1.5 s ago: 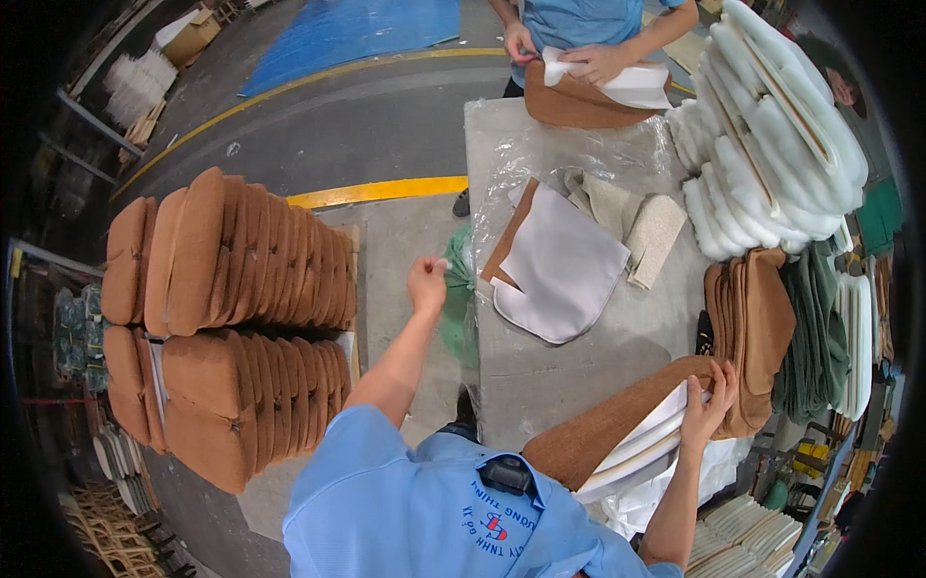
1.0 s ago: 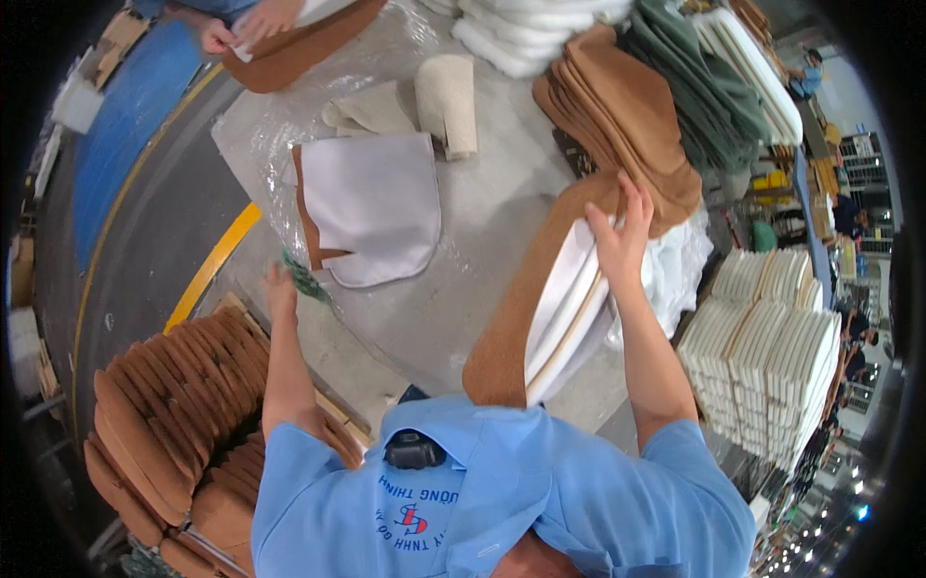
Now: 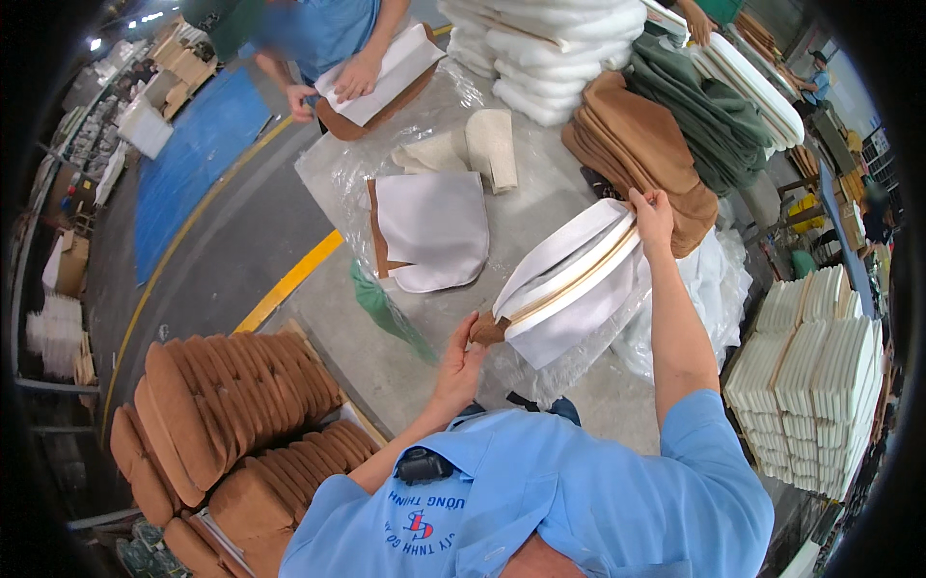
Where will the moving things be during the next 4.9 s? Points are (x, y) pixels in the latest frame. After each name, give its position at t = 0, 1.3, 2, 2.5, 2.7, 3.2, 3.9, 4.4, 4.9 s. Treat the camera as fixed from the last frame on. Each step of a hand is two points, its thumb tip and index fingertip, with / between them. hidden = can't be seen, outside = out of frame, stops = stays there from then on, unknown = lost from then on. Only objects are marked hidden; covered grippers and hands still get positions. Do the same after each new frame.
brown fabric-covered cushion: (567, 280) (529, 339) (521, 393) (522, 393) (519, 395) (516, 387) (514, 337) (592, 280) (548, 334)
left hand: (479, 340)/(473, 311) (412, 268)/(437, 274) (489, 338)/(472, 326) (514, 327)/(500, 330) (511, 324)/(496, 332) (492, 329)/(478, 330) (438, 305)/(453, 306) (550, 249)/(554, 255) (580, 314)/(572, 320)
right hand: (630, 189)/(642, 197) (639, 370)/(618, 365) (573, 360)/(585, 358) (542, 335)/(545, 337) (540, 333)/(547, 339) (551, 339)/(562, 344) (527, 385)/(528, 331) (619, 287)/(642, 261) (604, 358)/(592, 347)

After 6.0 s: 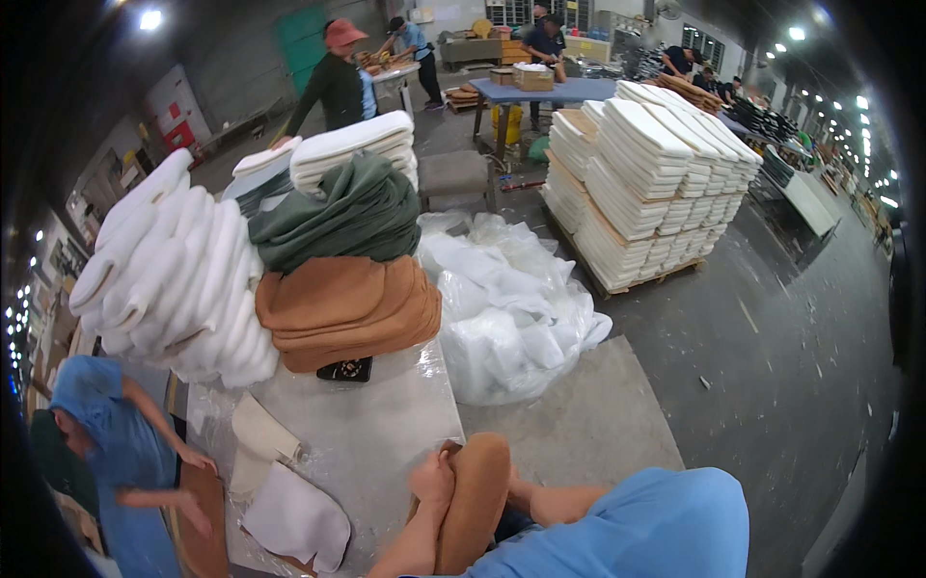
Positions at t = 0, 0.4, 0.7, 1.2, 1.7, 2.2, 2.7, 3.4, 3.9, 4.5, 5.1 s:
brown fabric-covered cushion: (472, 503) (484, 496) (475, 499) (489, 507) (499, 509) (486, 485) (498, 485) (461, 505) (493, 501) (420, 494) (415, 459)
left hand: (448, 450)/(442, 460) (455, 447)/(448, 458) (443, 484)/(436, 499) (433, 486)/(428, 497) (458, 445)/(454, 459) (435, 485)/(433, 495) (433, 487)/(432, 498) outside (440, 575)/(461, 576) outside/(384, 572) (431, 478)/(390, 473)
right hand: (491, 452)/(476, 456) (509, 454)/(493, 459) (509, 458)/(493, 464) (517, 461)/(502, 468) (481, 443)/(467, 450) (508, 404)/(493, 416) (498, 449)/(485, 460) (478, 386)/(501, 403) (476, 415)/(505, 412) (395, 369)/(409, 394) (361, 344)/(355, 370)

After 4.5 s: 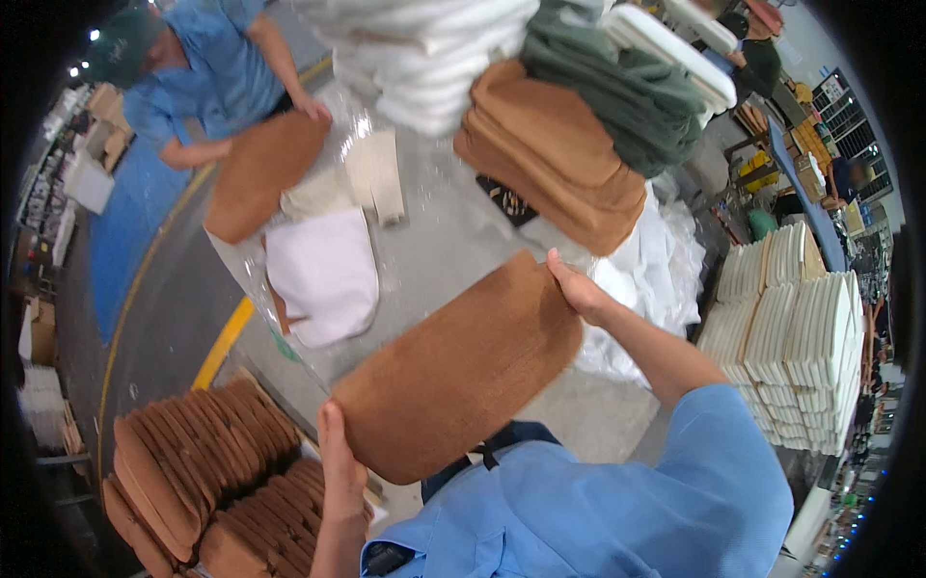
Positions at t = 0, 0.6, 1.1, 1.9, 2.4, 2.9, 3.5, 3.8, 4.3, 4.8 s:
brown fabric-covered cushion: (456, 368) (489, 340) (489, 334) (507, 316) (483, 304) (454, 320) (428, 310) (428, 317) (435, 314) (486, 319)
left hand: (324, 406)/(345, 394) (492, 375)/(459, 331) (505, 226)/(515, 211) (507, 230)/(514, 239) (470, 225)/(480, 232) (403, 235)/(421, 230) (385, 422)/(404, 399) (371, 439)/(377, 405) (415, 421)/(375, 402) (415, 386)/(360, 353)
right hand: (550, 251)/(531, 277) (549, 201)/(513, 211) (515, 232)/(507, 252) (500, 270)/(515, 275) (512, 200)/(500, 196) (454, 208)/(456, 215) (466, 175)/(469, 186) (486, 179)/(480, 189) (504, 182)/(496, 192) (589, 273)/(550, 267)

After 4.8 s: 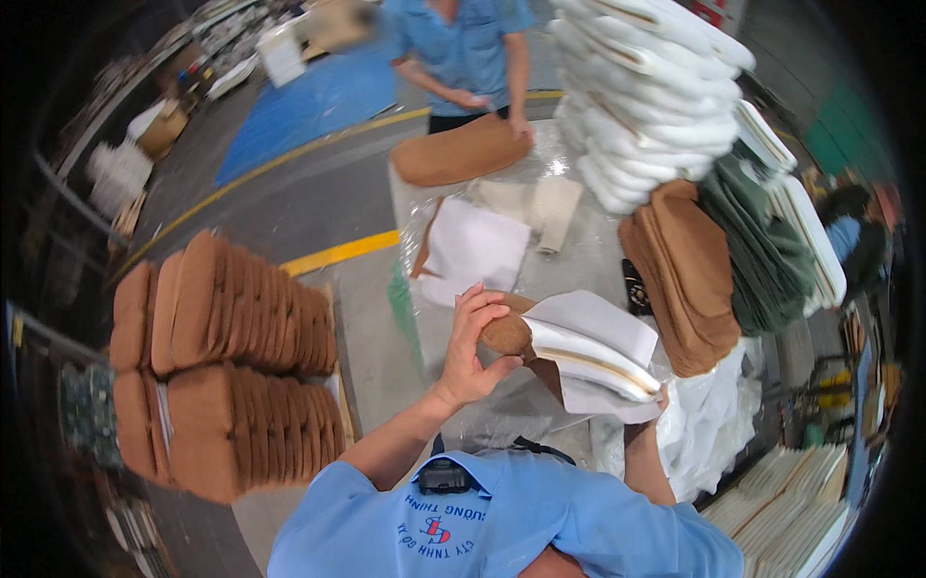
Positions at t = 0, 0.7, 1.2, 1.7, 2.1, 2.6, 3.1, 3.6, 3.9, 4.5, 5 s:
brown fabric-covered cushion: (582, 358) (592, 340) (547, 350) (541, 332) (542, 322) (547, 317) (551, 320) (564, 334) (589, 362) (564, 355) (560, 352)
left hand: (523, 359)/(505, 310) (570, 215)/(573, 215) (552, 222)/(577, 247) (555, 178)/(573, 223) (602, 203)/(610, 248) (552, 225)/(573, 242) (555, 224)/(572, 236) (574, 263)/(569, 245) (500, 397)/(494, 400) (447, 330)/(475, 340) (442, 327)/(478, 335)
right hand: (664, 380)/(639, 359) (617, 437)/(591, 421) (608, 310)/(605, 296) (535, 241)/(532, 240) (548, 256)/(543, 258) (554, 260)/(551, 262) (580, 202)/(569, 200) (579, 227)/(567, 220) (652, 283)/(643, 273) (679, 333)/(645, 333) (681, 330)/(651, 330)

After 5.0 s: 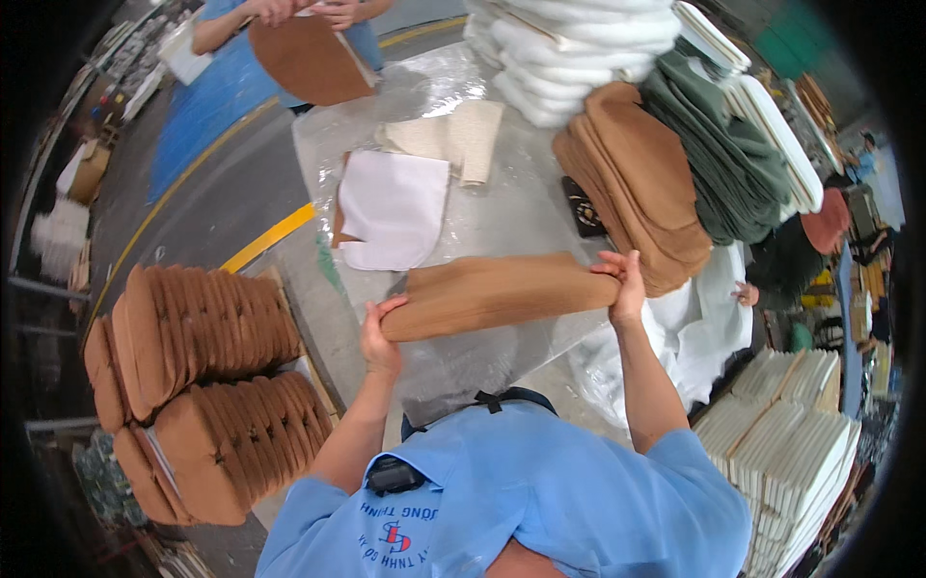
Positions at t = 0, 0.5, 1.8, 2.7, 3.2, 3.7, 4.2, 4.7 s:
brown fabric-covered cushion: (499, 296) (506, 285) (477, 371) (489, 383) (494, 373) (472, 369) (475, 320) (321, 400)
left hand: (365, 300)/(405, 297) (491, 321)/(486, 273) (471, 419)/(462, 375) (473, 353)/(461, 322) (482, 333)/(474, 333) (398, 374)/(414, 382) (327, 345)/(365, 336) (255, 454)/(260, 434)
right hand: (636, 249)/(601, 252) (608, 245)/(599, 246) (551, 408)/(541, 367) (530, 317)/(533, 326) (543, 306)/(541, 317) (558, 385)/(536, 355) (569, 288)/(574, 260) (395, 369)/(386, 350)

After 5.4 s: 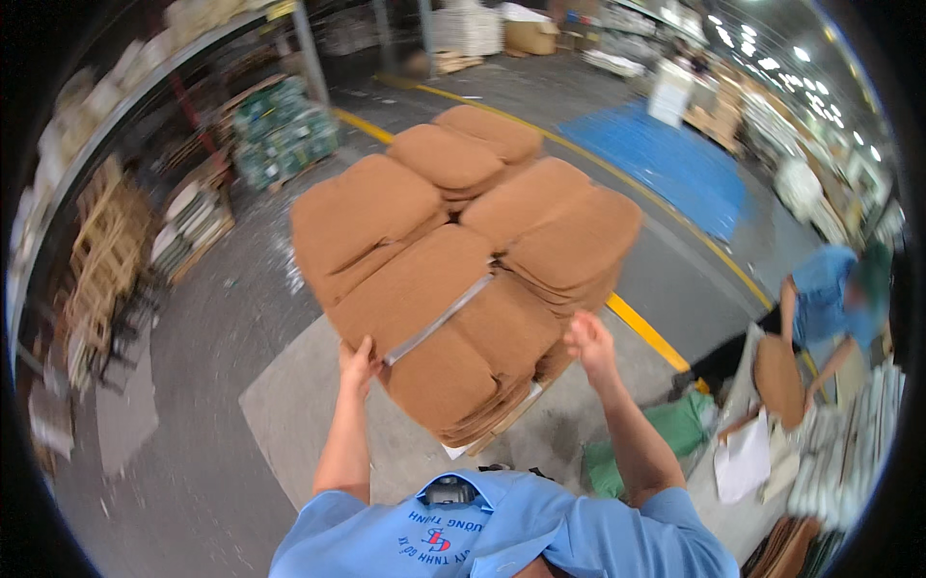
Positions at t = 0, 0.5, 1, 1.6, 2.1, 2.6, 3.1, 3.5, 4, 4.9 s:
brown fabric-covered cushion: (412, 292) (457, 307) stops
white foam-padded panel: hidden hidden hidden hidden hidden hidden hidden hidden (716, 567) (711, 548)
left hand: (365, 332)/(360, 333) (431, 298)/(413, 278) (649, 467)/(658, 459) (684, 540)/(688, 531) (721, 533)/(724, 524) (727, 556)/(726, 545) (720, 557)/(720, 550) (714, 559)/(711, 553) (718, 514)/(709, 514) (688, 523)/(678, 517)
right hand: (572, 320)/(572, 312) (619, 522)/(613, 519) (623, 566)/(619, 564) outside unknown

